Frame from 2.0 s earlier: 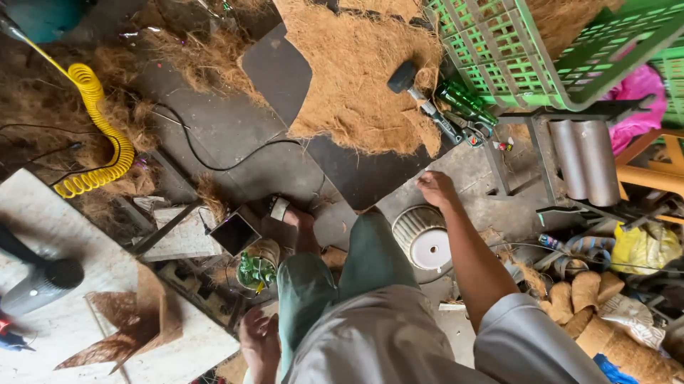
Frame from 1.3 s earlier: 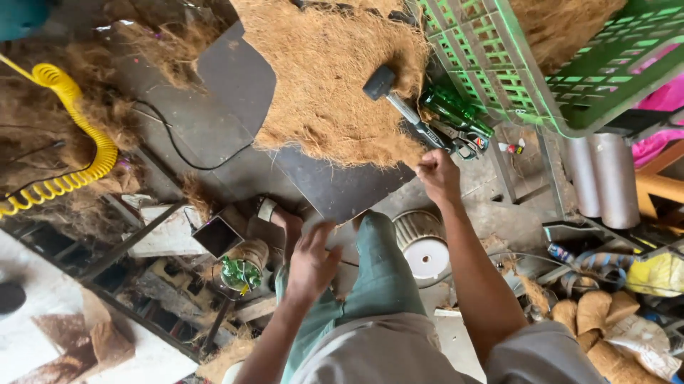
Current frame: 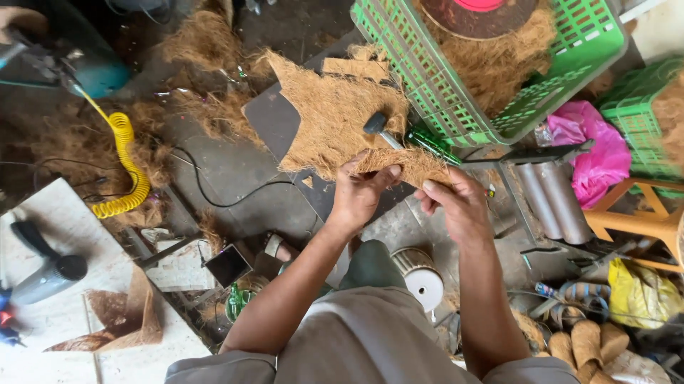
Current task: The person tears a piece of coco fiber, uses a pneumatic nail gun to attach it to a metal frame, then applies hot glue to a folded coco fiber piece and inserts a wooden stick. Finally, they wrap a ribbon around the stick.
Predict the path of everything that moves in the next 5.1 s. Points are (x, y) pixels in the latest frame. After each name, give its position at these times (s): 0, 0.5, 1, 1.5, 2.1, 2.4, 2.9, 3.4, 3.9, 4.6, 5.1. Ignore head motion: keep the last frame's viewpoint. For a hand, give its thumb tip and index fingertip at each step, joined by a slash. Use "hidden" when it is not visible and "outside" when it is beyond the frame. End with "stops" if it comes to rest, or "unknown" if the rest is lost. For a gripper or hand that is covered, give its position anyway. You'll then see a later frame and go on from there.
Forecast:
curved coco fiber strip: (408, 163) (349, 193) (313, 225) (315, 229) (300, 232) (299, 236) (286, 229) (261, 153) (213, 188) (280, 181) (287, 188)
left hand: (400, 172)/(396, 171) (317, 195)/(325, 191) (283, 258)/(300, 222) (289, 264)/(291, 255) (286, 269)/(267, 272) (255, 284)/(266, 273) (236, 284)/(245, 265) (112, 287)/(48, 230) (218, 243)/(214, 233) (266, 270)/(244, 222) (257, 249)/(247, 247)
right hand: (424, 187)/(426, 181) (395, 199)/(383, 183) (341, 226)/(324, 233) (317, 243)/(312, 232) (303, 249)/(314, 249) (304, 242)/(319, 234) (293, 238)/(318, 234) (294, 189)/(306, 176) (259, 247)/(263, 242) (284, 185)/(284, 180) (295, 201)/(315, 154)

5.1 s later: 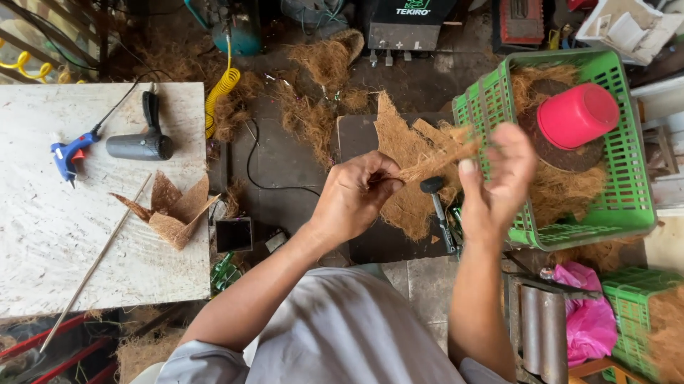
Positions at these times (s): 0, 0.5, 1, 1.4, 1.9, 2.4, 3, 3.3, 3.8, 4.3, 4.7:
curved coco fiber strip: (436, 157) (390, 171) (383, 160) (379, 168) (389, 192) (380, 197) (404, 206) (389, 205) (388, 191) (397, 190) (386, 181)
left hand: (399, 182)/(399, 175) (375, 168)/(348, 117) (380, 175)/(364, 168) (370, 174)/(368, 170) (366, 185)/(366, 183) (362, 164)/(374, 178) (387, 207)/(387, 201) (385, 208)/(383, 202) (383, 197)/(386, 184) (386, 196)/(388, 181) (363, 187)/(358, 186)
right hand: (469, 155)/(503, 132) (406, 178)/(413, 179) (397, 176)/(402, 181) (385, 182)/(389, 181) (415, 201)/(403, 189) (425, 192)/(403, 190) (427, 190)/(409, 180) (401, 207)/(399, 207) (396, 189)/(399, 179) (401, 200)/(407, 198) (423, 181)/(401, 165)

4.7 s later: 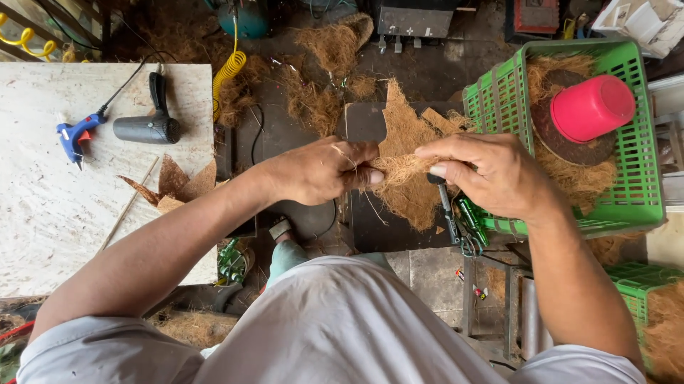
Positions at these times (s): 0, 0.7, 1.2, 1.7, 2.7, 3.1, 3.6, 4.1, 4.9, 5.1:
curved coco fiber strip: (404, 167) (325, 153) (251, 125) (158, 102) (21, 33) outside outside outside outside outside
left hand: (381, 173)/(373, 172) (281, 149)/(290, 144) (193, 124)/(208, 146) (135, 104)/(132, 100) (53, 50)/outside (16, 65)/(5, 71) outside outside outside outside
right hand: (441, 168)/(420, 152) (350, 153)/(331, 140) (285, 107)/(272, 102) (164, 105)/(149, 94) (50, 51)/(13, 39) outside outside outside outside outside

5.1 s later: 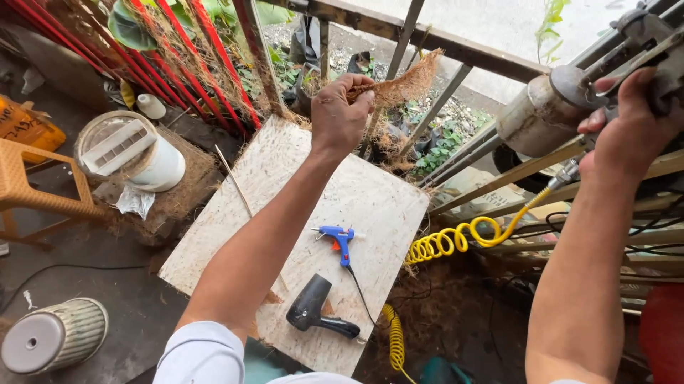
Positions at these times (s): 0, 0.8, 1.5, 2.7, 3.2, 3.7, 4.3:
curved coco fiber strip: (404, 83) (431, 78) (419, 73) (357, 180) stops
metal spray gun with canister: (593, 87) (467, 180) (460, 164) (527, 270) (530, 275) (534, 278) (527, 275)
left hand: (372, 91)/(374, 83) (402, 90)/(406, 85) (389, 86)/(393, 81) (518, 247)/(525, 224) (509, 256)/(510, 254) (509, 257)/(512, 243) (507, 257)/(513, 230)
right hand: (640, 65)/(627, 74) (469, 186)/(462, 195) (460, 170)/(467, 181) (570, 318)/(529, 280) (568, 321)/(528, 275) (563, 323)/(510, 289) (560, 321)/(509, 280)

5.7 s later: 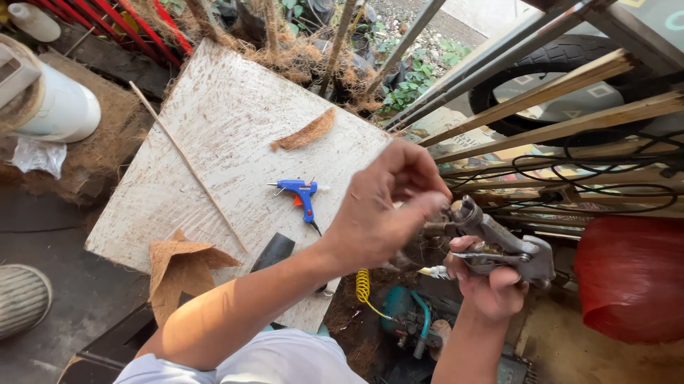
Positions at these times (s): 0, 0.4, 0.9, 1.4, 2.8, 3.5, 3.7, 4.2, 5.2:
curved coco fiber strip: (307, 132) (309, 133) (333, 109) outside outside outside outside outside outside
metal spray gun with canister: (483, 240) (449, 237) (433, 240) (507, 108) (518, 42) (522, 46) (542, 35) (535, 47) (513, 55)
left hand: (441, 198)/(433, 181) (280, 151)/(271, 139) (299, 133)/(299, 134) outside outside outside outside outside outside
right hand: (507, 275)/(465, 243) (469, 259)/(461, 235) (444, 254)/(431, 264) (506, 114)/(487, 125) (524, 31)/(507, 58) (527, 28)/(512, 53) (552, 11)/(523, 51) (543, 26)/(520, 55) (503, 32)/(508, 61)

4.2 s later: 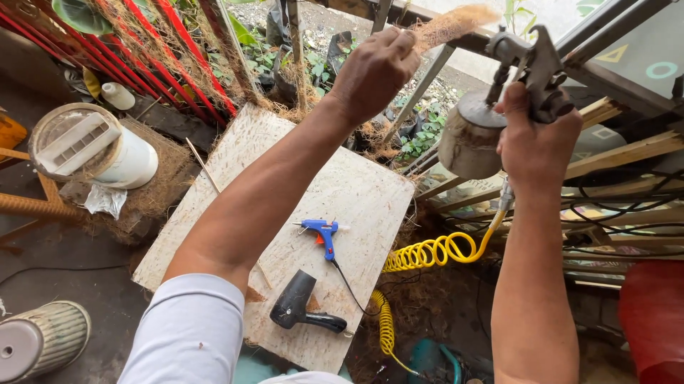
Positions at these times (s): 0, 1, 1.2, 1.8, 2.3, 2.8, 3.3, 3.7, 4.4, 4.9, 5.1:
curved coco fiber strip: (454, 25) (444, 32) (428, 35) (350, 87) (358, 142) (320, 153) (318, 151) (329, 196) (238, 259) (233, 261) (273, 233)
metal spray gun with canister: (504, 96) (490, 102) (541, 99) (549, 60) (537, 67) (531, 72) (521, 89) (521, 89) hidden hidden hidden
left hand: (410, 55)/(414, 52) (397, 60)/(397, 59) (372, 48)/(385, 44) (298, 161)/(292, 149) (301, 186)/(299, 172) (269, 193)/(268, 179) (272, 202)/(273, 184) (287, 241)/(284, 228) (225, 290)/(232, 274) (210, 293)/(212, 279) (183, 286)/(186, 273)
right hand: (512, 80)/(500, 103) (481, 86)/(492, 108) (555, 79)/(538, 98) (603, 11)/(562, 27) (578, 39)/(565, 43) (572, 71)/(582, 66) (559, 144)/(590, 135) (301, 241)/(299, 232) (240, 307)/(236, 312) (248, 296)/(246, 294) (285, 263)/(283, 259)

